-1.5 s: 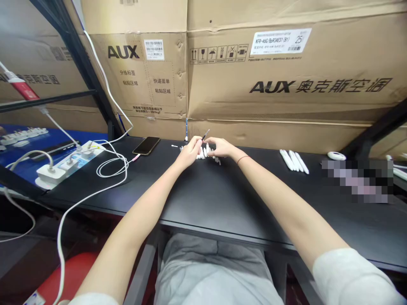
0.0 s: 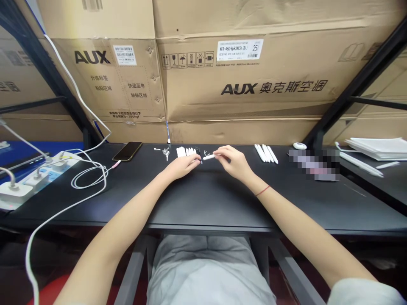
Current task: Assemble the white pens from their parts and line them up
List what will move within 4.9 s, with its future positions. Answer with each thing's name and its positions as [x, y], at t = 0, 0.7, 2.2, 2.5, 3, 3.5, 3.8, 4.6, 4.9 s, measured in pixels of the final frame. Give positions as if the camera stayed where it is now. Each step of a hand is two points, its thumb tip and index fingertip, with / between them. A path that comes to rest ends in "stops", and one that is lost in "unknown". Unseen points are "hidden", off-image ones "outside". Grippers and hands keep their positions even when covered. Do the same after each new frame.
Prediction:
white pen with refill: [200, 159] [204, 158] [206, 160] [245, 144] [258, 149] [257, 148] [259, 151] stops
small white clicker plunger: [157, 149] [157, 149] [157, 149] [157, 149] [157, 149] [157, 149] [167, 152] [203, 161] [201, 162]
left hand: [199, 162]/[201, 163] [199, 163]/[199, 163] [201, 162]/[201, 159] [189, 152]/[190, 145] [177, 151]/[178, 150] [148, 150]/[152, 147] [156, 151]/[159, 147] [199, 162]/[198, 160] [202, 166]/[203, 163]
right hand: [216, 156]/[212, 157] [212, 162]/[210, 159] [213, 161]/[213, 165] [249, 151]/[248, 156] [259, 158]/[264, 159] [251, 155]/[254, 163] [230, 161]/[237, 168] [207, 168]/[204, 164] [207, 168]/[198, 166]

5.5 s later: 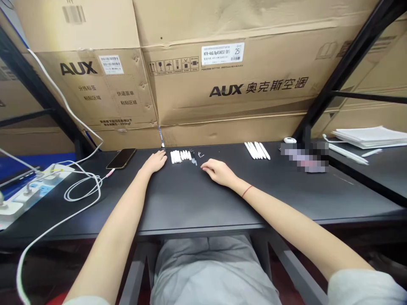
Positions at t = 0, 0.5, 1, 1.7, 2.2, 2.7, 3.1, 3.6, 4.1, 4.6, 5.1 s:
small white clicker cam: hidden [169, 158] [168, 151] [196, 160] [201, 160] hidden hidden hidden hidden hidden hidden
left hand: [165, 158]/[167, 154] [168, 160]/[173, 159] [167, 152]/[171, 149] [198, 157]/[196, 154] [200, 159]/[200, 159] [205, 162]/[205, 160] [206, 165]/[203, 165] [207, 164]/[206, 162] [205, 162]/[205, 161] [207, 162]/[206, 162] [189, 161]/[193, 153]
right hand: [205, 169]/[201, 172] [205, 170]/[201, 173] [206, 166]/[203, 168] [204, 163]/[203, 164] [206, 162]/[205, 163] [207, 161]/[202, 162] [206, 162]/[206, 161] [206, 165]/[202, 160] [204, 165]/[202, 161] [207, 165]/[202, 162] [209, 164]/[206, 163]

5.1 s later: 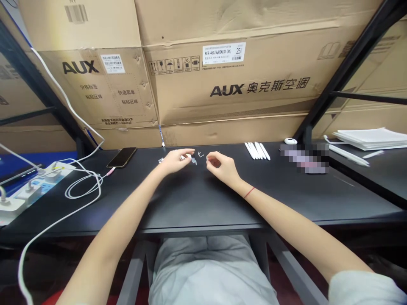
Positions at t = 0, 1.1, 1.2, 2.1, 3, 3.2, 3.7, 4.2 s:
white pen body: hidden [201, 165] [202, 165] [207, 159] [188, 149] [172, 145] [175, 148] [184, 155]
left hand: [188, 160]/[193, 152] [201, 174]/[210, 162] [203, 172]/[213, 164] [210, 165]/[210, 160] [189, 146]/[187, 143] [173, 141]/[170, 138] [177, 145]/[175, 142] [187, 150]/[185, 147]
right hand: [208, 164]/[206, 162] [205, 161]/[207, 157] [205, 161]/[209, 158] [211, 155]/[214, 153] [205, 160]/[202, 155] [195, 169]/[193, 162] [202, 175]/[199, 173] [218, 175]/[214, 176]

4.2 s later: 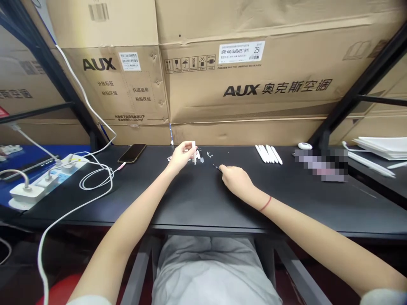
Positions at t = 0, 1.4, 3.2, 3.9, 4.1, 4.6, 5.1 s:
white pen body: [194, 152] [195, 156] hidden [180, 144] [181, 144] [188, 150] [204, 157]
white tapered pen barrel: hidden hidden hidden [195, 155] [199, 169] [202, 168] [225, 141]
thin pen refill: [216, 167] [195, 136] hidden [182, 133] [183, 133] [194, 141] [210, 152]
right hand: [227, 175]/[223, 176] [215, 157]/[210, 158] [200, 143]/[200, 140] [197, 166]/[195, 162] [199, 173]/[196, 170] [208, 168]/[202, 168] [220, 145]/[222, 142]

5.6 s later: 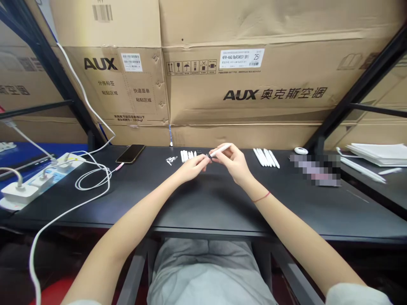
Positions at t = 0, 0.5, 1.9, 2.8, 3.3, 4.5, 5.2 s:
white pen body: [205, 159] [209, 162] [212, 163] [245, 156] [257, 153] [262, 155] [262, 155]
white tapered pen barrel: [221, 150] [219, 159] hidden hidden hidden hidden hidden
left hand: [209, 160]/[209, 166] [207, 166]/[209, 165] [202, 163]/[204, 163] [176, 151]/[177, 151] [164, 154]/[166, 153] [171, 160]/[172, 160] [167, 159]/[169, 161]
right hand: [216, 153]/[218, 150] [215, 164]/[215, 162] [216, 163]/[217, 169] unknown

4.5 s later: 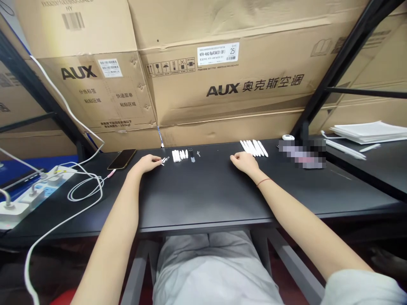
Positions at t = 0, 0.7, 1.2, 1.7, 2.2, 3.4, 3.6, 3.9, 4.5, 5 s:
small white clicker plunger: [162, 161] [160, 162] [158, 163] [153, 165] [199, 163] [204, 165] [206, 166] [205, 162] hidden hidden
left hand: [162, 162]/[163, 162] [158, 161]/[161, 163] [157, 164]/[158, 165] [151, 169]/[151, 171] [200, 164]/[198, 166] [205, 168]/[205, 168] [207, 168]/[207, 169] [208, 166]/[206, 166] [207, 163]/[207, 163] [206, 162]/[207, 162]
right hand: [233, 158]/[234, 166] [232, 159]/[234, 166] [232, 159]/[233, 166] [232, 159]/[233, 166] [201, 165]/[204, 166] [205, 165]/[206, 169] [206, 166]/[208, 166] [207, 163]/[204, 164] [206, 166]/[200, 163] [206, 164]/[204, 163]

